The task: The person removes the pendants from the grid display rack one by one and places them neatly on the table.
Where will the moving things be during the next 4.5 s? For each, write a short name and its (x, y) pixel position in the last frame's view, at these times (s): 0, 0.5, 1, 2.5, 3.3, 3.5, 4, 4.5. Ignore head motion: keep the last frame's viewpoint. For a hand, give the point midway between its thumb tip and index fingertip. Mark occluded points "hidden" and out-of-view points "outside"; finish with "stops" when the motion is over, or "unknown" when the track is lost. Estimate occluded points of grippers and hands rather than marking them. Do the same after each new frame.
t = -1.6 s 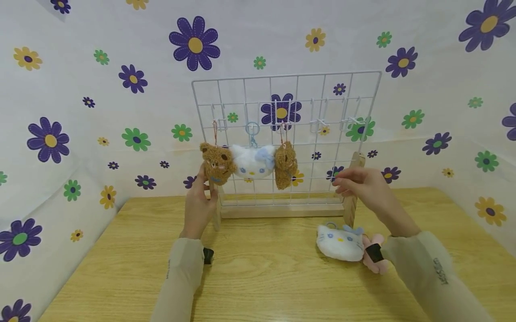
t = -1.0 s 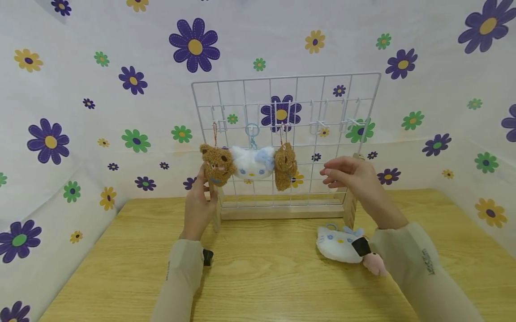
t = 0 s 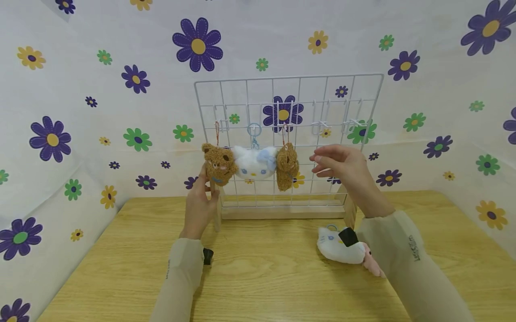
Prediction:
brown teddy bear plush pendant: (287, 167) (287, 167) (287, 167) (286, 167) (286, 173) (286, 175) (287, 177) (291, 186)
right hand: (314, 154) (308, 149) (302, 144) (288, 138) (289, 140) (290, 140) (293, 140) (295, 149)

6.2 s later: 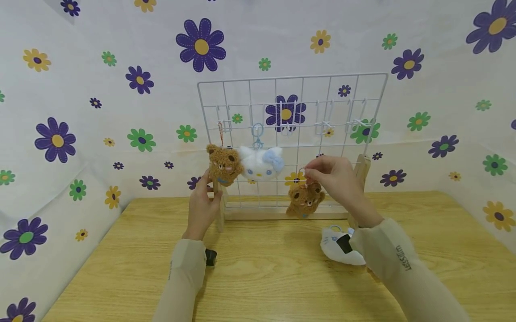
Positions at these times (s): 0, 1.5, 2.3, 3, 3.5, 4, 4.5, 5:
brown teddy bear plush pendant: (306, 199) (311, 220) (314, 228) (314, 237) (314, 242) (315, 247) (312, 245) (307, 240)
right hand: (306, 171) (312, 190) (314, 201) (314, 210) (316, 214) (315, 218) (312, 212) (305, 205)

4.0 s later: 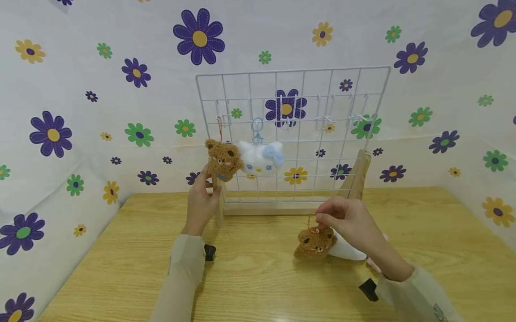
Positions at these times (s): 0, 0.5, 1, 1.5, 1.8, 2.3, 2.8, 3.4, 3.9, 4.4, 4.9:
brown teddy bear plush pendant: (314, 243) (312, 242) (307, 236) (305, 236) (304, 237) stops
right hand: (315, 214) (312, 208) (305, 201) (302, 205) (301, 208) (302, 202) (305, 186) (304, 169) (296, 156) (290, 145) (285, 137)

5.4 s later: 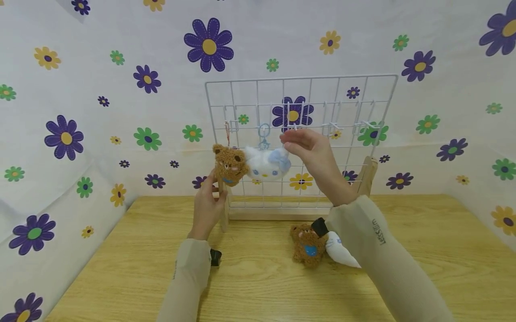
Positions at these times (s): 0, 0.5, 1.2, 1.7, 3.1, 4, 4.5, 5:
white Hello Kitty plush pendant: (267, 164) (267, 164) (262, 164) (262, 163) (266, 171) (272, 191) (274, 199) (278, 204)
right hand: (286, 140) (281, 138) (270, 137) (266, 134) (269, 139) (273, 154) (276, 162) (280, 168)

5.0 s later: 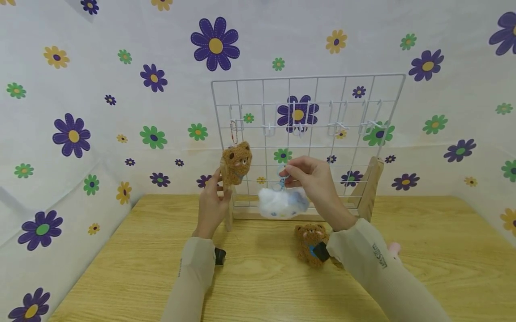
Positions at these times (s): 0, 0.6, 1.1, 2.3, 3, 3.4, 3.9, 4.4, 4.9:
white Hello Kitty plush pendant: (283, 203) (286, 209) (286, 214) (287, 228) (288, 233) (288, 238) (286, 243) (284, 247) (284, 252)
right hand: (285, 167) (288, 173) (289, 178) (289, 194) (290, 200) (290, 204) (288, 208) (287, 214) (286, 218)

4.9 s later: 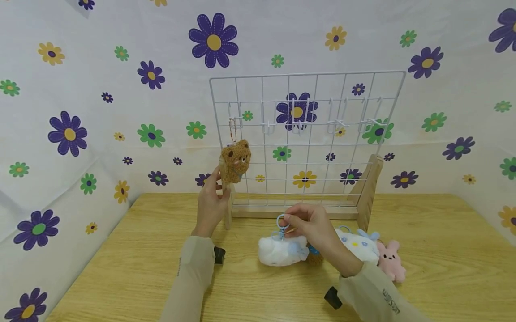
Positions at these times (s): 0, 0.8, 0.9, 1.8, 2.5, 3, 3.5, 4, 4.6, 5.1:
white Hello Kitty plush pendant: (283, 250) (282, 253) (281, 251) (279, 237) (278, 240) stops
right hand: (285, 216) (285, 217) (285, 215) (279, 209) (276, 215) (279, 207) (284, 192) (283, 182) (280, 172) (273, 165)

